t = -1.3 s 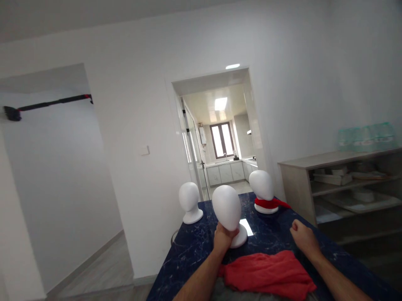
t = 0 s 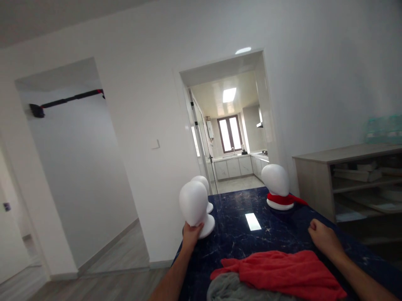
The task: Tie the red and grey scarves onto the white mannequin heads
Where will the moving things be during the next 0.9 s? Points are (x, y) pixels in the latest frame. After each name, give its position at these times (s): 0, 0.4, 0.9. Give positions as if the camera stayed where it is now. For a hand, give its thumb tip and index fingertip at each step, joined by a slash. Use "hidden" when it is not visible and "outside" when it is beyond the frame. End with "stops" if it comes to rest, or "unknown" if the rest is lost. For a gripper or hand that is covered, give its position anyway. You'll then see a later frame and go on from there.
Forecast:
left hand: (204, 222)/(196, 217) (200, 225)/(191, 220) (200, 230)/(189, 227)

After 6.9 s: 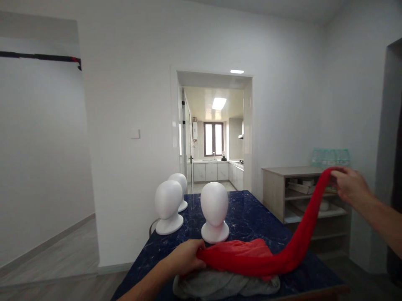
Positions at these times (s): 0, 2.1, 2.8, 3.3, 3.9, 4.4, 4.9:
white mannequin head: (215, 211) (154, 228) (147, 233) (160, 217) stops
coral red scarf: (242, 247) (242, 247) (242, 247) (242, 247) (198, 254) (198, 249) (192, 222)
long bright red scarf: (286, 258) (236, 265) (236, 265) (236, 265) (249, 261) (248, 252) (212, 208)
grey scarf: (223, 283) (223, 283) (223, 283) (223, 283) (263, 283) (240, 267) (210, 228)
left hand: (203, 267)/(205, 256) (153, 255)/(150, 242) (138, 271)/(134, 260) (193, 288)/(194, 250) (237, 287)/(234, 245) (230, 255)/(231, 243) (209, 213)/(201, 206)

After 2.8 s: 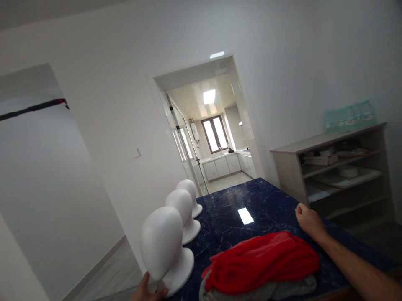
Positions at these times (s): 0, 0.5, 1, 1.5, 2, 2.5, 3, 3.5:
white mannequin head: (165, 249) (166, 235) stops
coral red scarf: (214, 268) (214, 268) (219, 260) (219, 254) (209, 226) (207, 224) (202, 223) (203, 224)
long bright red scarf: (264, 261) (264, 261) (277, 255) (273, 245) (227, 206) (222, 207) (210, 208) (211, 213)
grey scarf: (258, 291) (258, 291) (296, 282) (266, 266) (228, 228) (226, 238) (223, 231) (212, 234)
left hand: (164, 287)/(160, 276) (220, 298)/(214, 257) (268, 289)/(256, 242) (254, 253)/(252, 240) (224, 212)/(214, 206) (232, 217)/(232, 212) (225, 208)/(221, 203) (232, 225)/(228, 217)
right hand: (298, 209)/(299, 215) (298, 210)/(295, 205) (291, 209)/(291, 209) (289, 210)/(290, 213) (288, 211)/(289, 212) stops

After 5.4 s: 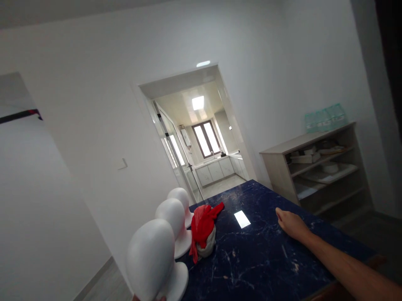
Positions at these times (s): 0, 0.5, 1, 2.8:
white mannequin head: hidden hidden (204, 240) (234, 221)

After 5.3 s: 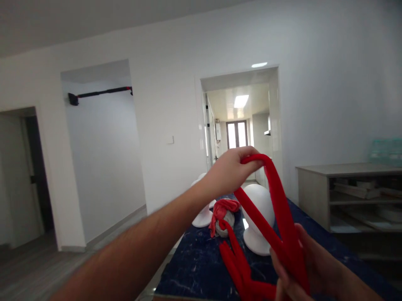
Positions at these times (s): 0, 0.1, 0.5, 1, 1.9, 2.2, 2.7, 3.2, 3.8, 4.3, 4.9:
long bright red scarf: (276, 192) (271, 193) (287, 184) (290, 190) (313, 183) (307, 186) (277, 180) (282, 213) (281, 239) (267, 248) (266, 248)
left hand: (263, 162)/(265, 165) (250, 155)/(250, 159) (223, 146)/(222, 147) (232, 154)/(233, 156) (221, 161)/(221, 160) (226, 171)/(224, 174) (224, 180)/(222, 184) unknown
right hand: (292, 226)/(284, 279) (316, 239)/(295, 275) (332, 207)/(326, 214) (331, 206)/(324, 210) (374, 192)/(374, 203) (364, 191)/(367, 198) (316, 185)/(311, 180) (310, 210)/(306, 207) (293, 239)/(285, 233) (269, 247)/(268, 250) (275, 248)/(274, 246)

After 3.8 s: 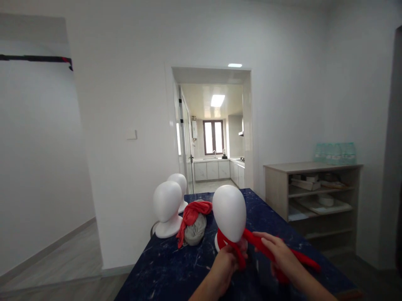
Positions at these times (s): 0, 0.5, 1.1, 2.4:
long bright red scarf: (250, 240) (237, 253) (236, 252) (244, 255)
left hand: (239, 263)/(242, 247) (241, 247)/(241, 246) (232, 250)/(230, 243) (222, 245)/(219, 239)
right hand: (260, 239)/(254, 233) (239, 251)/(238, 254) (245, 250)/(243, 248) (270, 262)/(274, 264)

